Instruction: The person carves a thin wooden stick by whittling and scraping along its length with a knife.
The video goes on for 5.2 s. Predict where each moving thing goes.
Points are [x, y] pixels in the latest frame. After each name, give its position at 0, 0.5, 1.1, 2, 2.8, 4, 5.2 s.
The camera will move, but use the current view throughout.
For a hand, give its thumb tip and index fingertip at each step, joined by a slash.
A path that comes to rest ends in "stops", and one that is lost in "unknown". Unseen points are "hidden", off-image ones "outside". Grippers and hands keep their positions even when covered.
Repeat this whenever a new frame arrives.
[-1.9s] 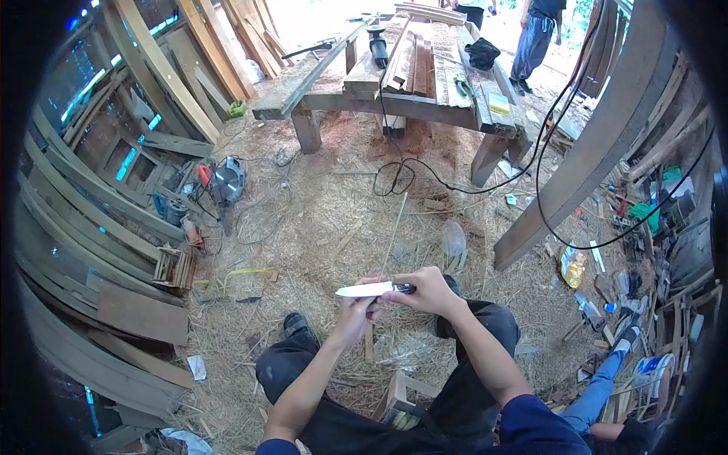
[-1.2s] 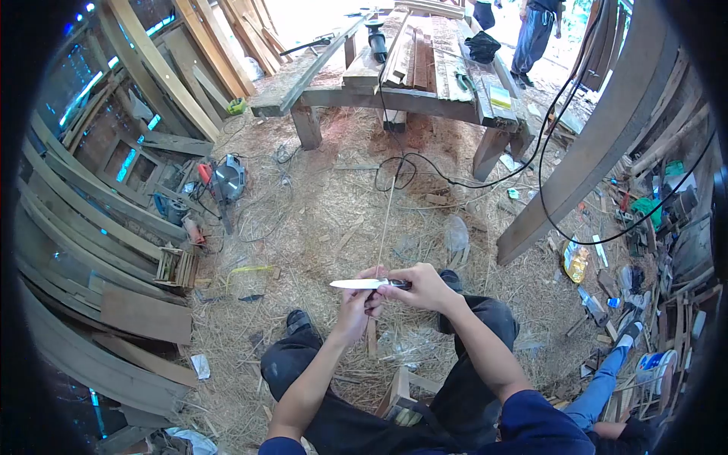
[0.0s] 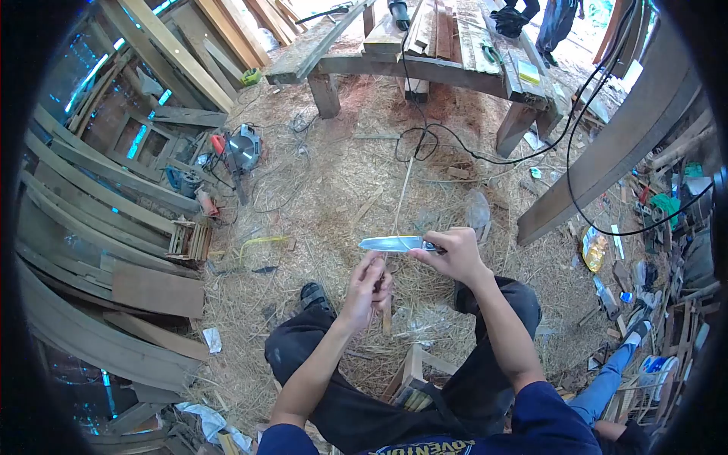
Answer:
knife with dark handle: [407, 243] [421, 243] [432, 238] [456, 217] [387, 277] [499, 261] [514, 267]
thin wooden stick: [397, 218] [419, 247] [397, 265] [388, 260] [392, 283] [491, 272] [493, 286]
left hand: [379, 262]/[388, 254] [402, 278]/[412, 264] [394, 262]/[401, 247] [386, 269]/[392, 250] [388, 275]/[393, 254] [497, 262]/[500, 242] [502, 273]/[505, 257]
right hand: [411, 257]/[427, 244] [428, 257]/[443, 242] [435, 250]/[452, 241] [464, 226]/[478, 224] [400, 284]/[410, 267] [507, 276]/[513, 259] [522, 274]/[526, 266]

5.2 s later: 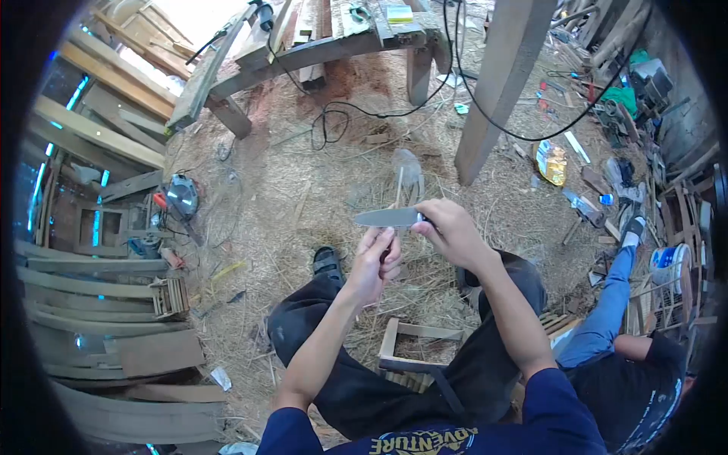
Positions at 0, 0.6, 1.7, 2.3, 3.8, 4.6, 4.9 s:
knife with dark handle: [400, 217] [440, 165] [496, 135] [371, 219] [369, 195] [371, 234] [381, 218]
thin wooden stick: [389, 245] [394, 228] [412, 246] [380, 229] [356, 242] [373, 229] [363, 238]
left hand: [390, 229]/[396, 209] [385, 238]/[396, 216] [408, 255]/[418, 239] [377, 221]/[380, 202] [352, 245]/[358, 227] [370, 241]/[377, 225] [362, 241]/[371, 237]
right hand: [411, 223]/[419, 212] [448, 180]/[455, 178] [490, 158]/[497, 167] [380, 232]/[392, 213] [370, 207]/[389, 202] [377, 245]/[387, 226] [387, 228]/[407, 216]

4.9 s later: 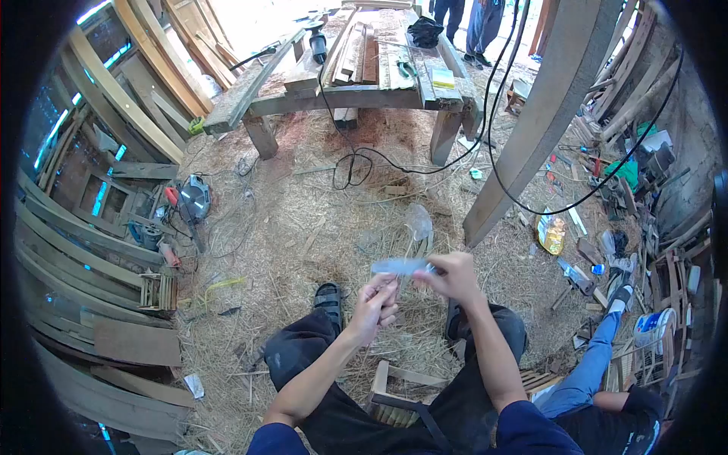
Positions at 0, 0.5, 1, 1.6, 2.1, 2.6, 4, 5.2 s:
knife with dark handle: [409, 266] [403, 254] [396, 265] [405, 260] [396, 275] [406, 281] [416, 276] [420, 232]
thin wooden stick: [394, 281] [378, 267] [399, 275] [387, 266] [403, 266] [415, 269] [423, 265] [399, 283]
left hand: [392, 284]/[400, 282] [377, 270]/[377, 254] [395, 280]/[399, 260] [386, 269]/[388, 251] [399, 278]/[404, 255] [405, 282]/[411, 265] [410, 278]/[417, 265] [396, 276]/[404, 266]
right hand: [415, 276]/[431, 268] [406, 266]/[421, 262] [404, 273]/[416, 263] [410, 271]/[421, 264] [402, 285]/[412, 269] [413, 292]/[425, 276] [421, 286]/[437, 274] [422, 246]/[427, 247]

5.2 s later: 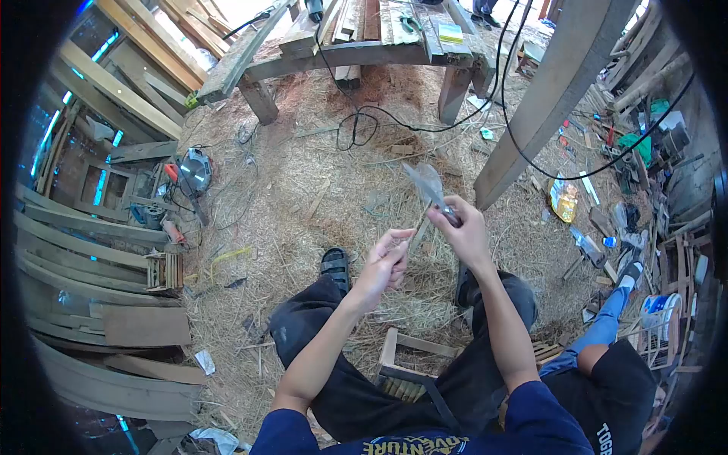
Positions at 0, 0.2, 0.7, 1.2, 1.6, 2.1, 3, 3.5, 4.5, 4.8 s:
knife with dark handle: [430, 193] [445, 197] [453, 224] [423, 205] [436, 208] [404, 225] [451, 207] [412, 235] [435, 229] [474, 196]
thin wooden stick: [407, 250] [416, 244] [410, 229] [370, 139] [367, 154] [434, 155] [437, 194] [443, 176] [442, 188] [438, 215]
left hand: [404, 242]/[412, 231] [415, 241]/[421, 234] [396, 230]/[395, 225] [403, 214]/[403, 206] [389, 211]/[393, 207] [405, 228]/[412, 224] [406, 264]/[413, 256] [410, 240]/[415, 228] [412, 251]/[417, 247] [403, 261]/[410, 260]
right hand: [432, 209]/[438, 210] [435, 205]/[436, 211] [437, 234]/[440, 240] [411, 229]/[407, 236] [423, 218]/[418, 223] [411, 238]/[424, 226] [455, 219]/[469, 215] [419, 249]/[433, 235] [443, 237]/[461, 226] [477, 207]/[491, 211]

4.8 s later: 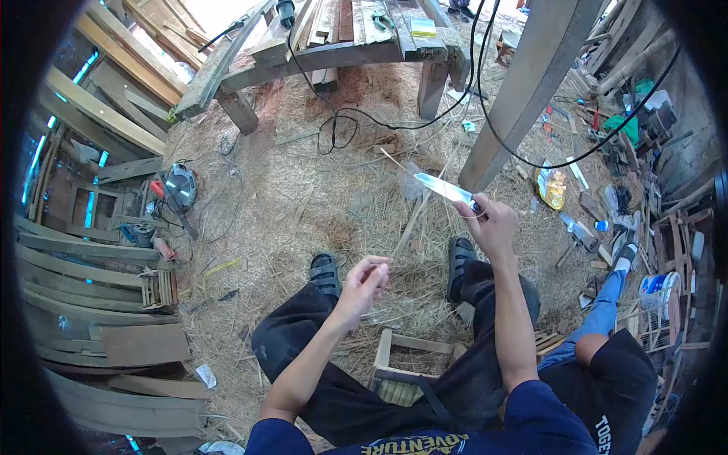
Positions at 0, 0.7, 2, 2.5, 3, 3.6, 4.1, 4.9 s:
knife with dark handle: [453, 193] [398, 231] [390, 227] [412, 219] [407, 240] [399, 231] [406, 239] [413, 232]
thin wooden stick: [416, 216] [417, 205] [387, 200] [372, 221] [407, 231] [387, 224] [409, 232] [410, 244]
left hand: [384, 265]/[392, 263] [403, 238]/[412, 234] [381, 228]/[383, 208] [369, 231]/[371, 210] [401, 254]/[406, 235] [382, 242]/[388, 226] [398, 255]/[409, 251] [402, 262]/[407, 244]
right hand: [456, 205]/[472, 207] [405, 243]/[421, 231] [396, 239]/[411, 232] [420, 230]/[436, 229] [417, 246]/[433, 233] [403, 242]/[419, 233] [413, 250]/[432, 236] [420, 241]/[444, 235]

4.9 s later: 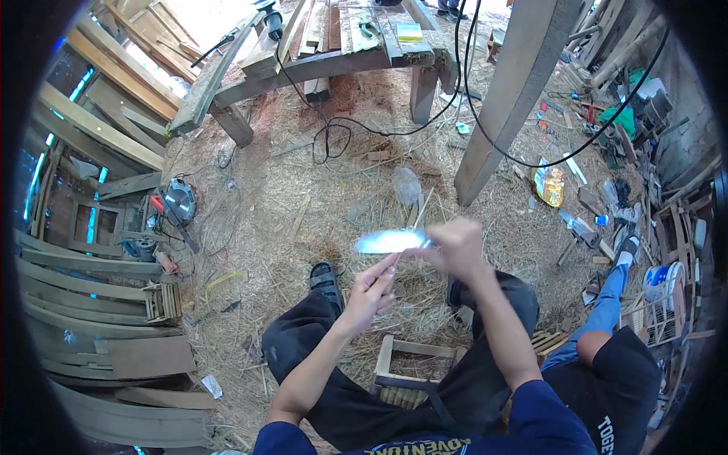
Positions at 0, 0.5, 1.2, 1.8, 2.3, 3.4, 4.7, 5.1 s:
knife with dark handle: [402, 240] [401, 251] [440, 201] [399, 242] [392, 258] [392, 260] [440, 188] [438, 210]
left hand: [392, 271]/[398, 252] [394, 272]/[402, 255] [391, 266]/[398, 247] [386, 261]/[390, 239] [391, 264]/[397, 242] [389, 267]/[395, 247] [396, 261]/[401, 242] [384, 257]/[393, 244]
right hand: [408, 249]/[433, 242] [411, 261]/[431, 250] [440, 221]/[463, 217] [404, 253]/[427, 244] [403, 264]/[417, 248] [402, 270]/[418, 252] [432, 208]/[444, 190] [445, 225]/[451, 215]

